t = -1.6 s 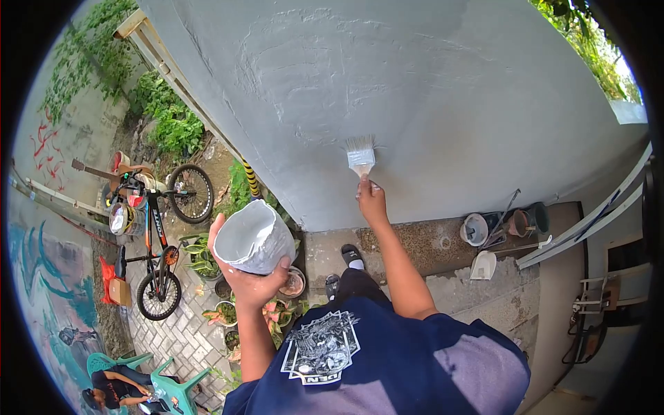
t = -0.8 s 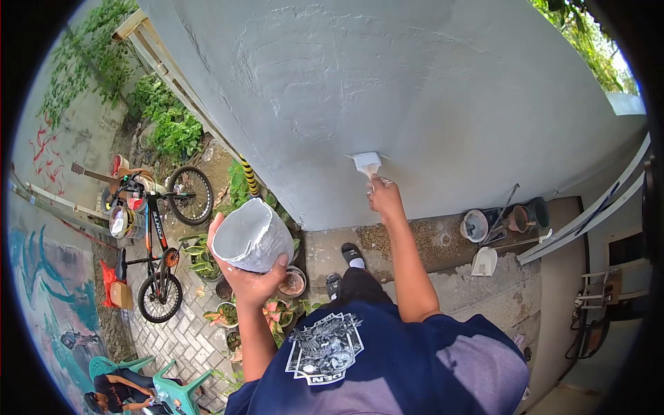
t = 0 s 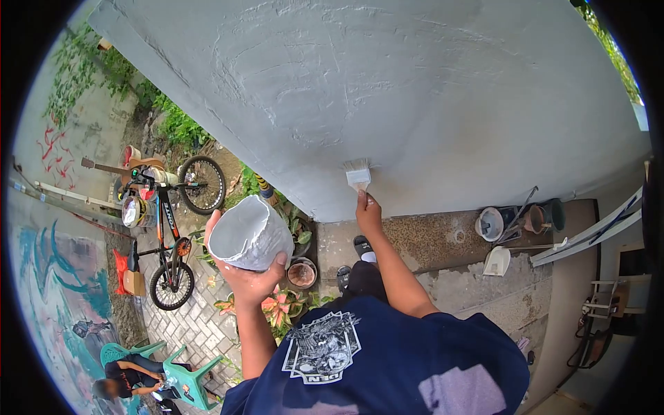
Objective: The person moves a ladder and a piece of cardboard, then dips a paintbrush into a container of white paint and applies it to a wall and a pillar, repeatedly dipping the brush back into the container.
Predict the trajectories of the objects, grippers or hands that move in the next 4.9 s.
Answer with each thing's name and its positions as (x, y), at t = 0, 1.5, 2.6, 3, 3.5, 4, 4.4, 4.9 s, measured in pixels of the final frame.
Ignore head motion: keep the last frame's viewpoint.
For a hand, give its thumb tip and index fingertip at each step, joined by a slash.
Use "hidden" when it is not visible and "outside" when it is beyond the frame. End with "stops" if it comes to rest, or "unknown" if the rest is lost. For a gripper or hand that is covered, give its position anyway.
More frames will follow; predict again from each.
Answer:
paintbrush with wooden handle: (359, 181) (361, 212) (360, 185) (354, 178) (362, 124) (360, 207) (378, 141) (364, 184)
small white paint container: (250, 234) (239, 262) (237, 264) (238, 278) (239, 271) (240, 279) (235, 279) (246, 273)
left hand: (284, 255)/(215, 213) (274, 279)/(203, 241) (273, 283)/(201, 241) (276, 298)/(203, 254) (276, 291)/(205, 246) (275, 297)/(204, 255) (271, 297)/(203, 257) (279, 291)/(211, 249)
right hand: (361, 192)/(360, 197) (360, 212)/(358, 225) (357, 198)/(360, 203) (354, 184)/(355, 199) (367, 143)/(362, 157) (362, 204)/(361, 219) (375, 175)/(369, 190) (361, 196)/(361, 199)

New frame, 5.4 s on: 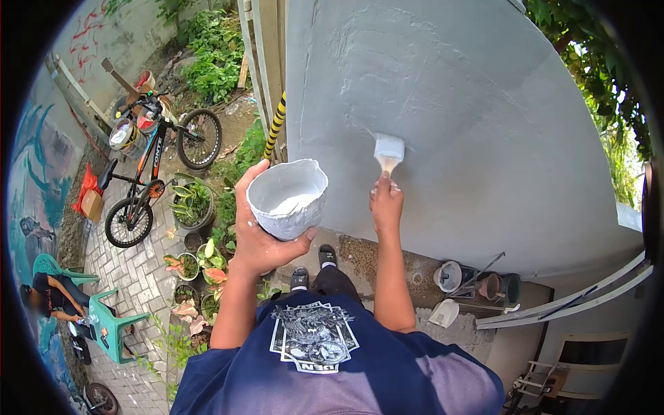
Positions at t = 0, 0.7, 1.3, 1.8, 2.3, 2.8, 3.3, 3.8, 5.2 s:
paintbrush with wooden handle: (389, 156) (360, 198) (359, 179) (369, 176) (354, 212) (367, 179) (381, 158) (354, 187) (421, 137)
small white paint container: (287, 199) (283, 199) (290, 191) (289, 190) (288, 189) (282, 188) (275, 198) (258, 205) (284, 198)
right hand: (381, 172)/(372, 187) (362, 205)/(358, 217) (367, 188)/(355, 201) (375, 182)/(373, 192) (358, 215)/(353, 221) (372, 193)/(364, 206) (388, 174)/(377, 192) (360, 193)/(355, 199) (406, 161)/(390, 176)

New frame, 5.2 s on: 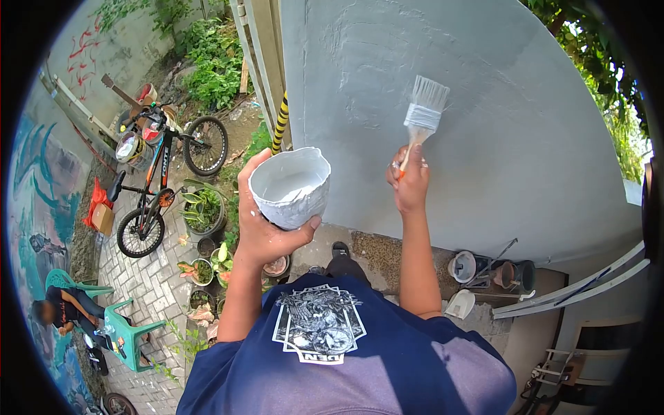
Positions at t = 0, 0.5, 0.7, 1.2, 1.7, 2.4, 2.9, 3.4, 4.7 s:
paintbrush with wooden handle: (421, 122) (360, 203) (375, 161) (352, 208) (384, 256) outside outside outside (546, 410)
small white paint container: (290, 188) (273, 206) (265, 205) (264, 214) (314, 252) (472, 383) (485, 408) (483, 409) (519, 396)
left hand: (316, 219)/(266, 150) (301, 234)/(247, 169) (295, 234)/(241, 172) (292, 242)/(241, 182) (333, 281)/(292, 215) (463, 393)/(486, 368) outside/(503, 396) outside/(503, 397) (509, 406)/(536, 381)
right hand: (409, 147)/(394, 163) (360, 201)/(357, 212) (375, 171)/(369, 187) (356, 208)/(352, 221) (388, 266)/(381, 272) outside outside outside outside

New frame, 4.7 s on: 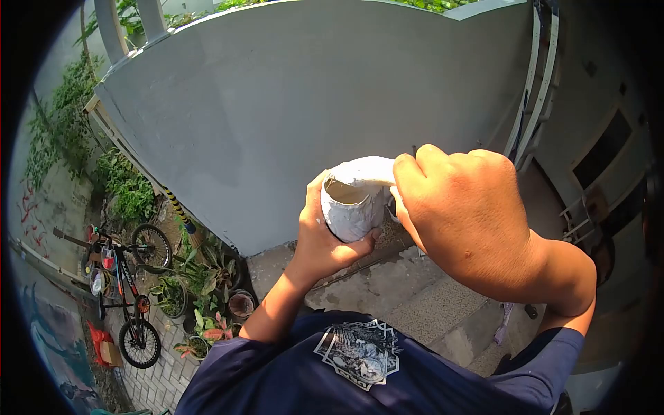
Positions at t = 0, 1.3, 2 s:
paintbrush with wooden handle: (376, 171) (376, 197) (370, 202)
small white paint container: (352, 205) (341, 217) (329, 217)
left hand: (373, 232)/(343, 171) (367, 242)/(326, 184) (349, 240)/(308, 184)
right hand: (414, 201)/(426, 187) (410, 222)/(417, 202) (420, 217)/(425, 202)

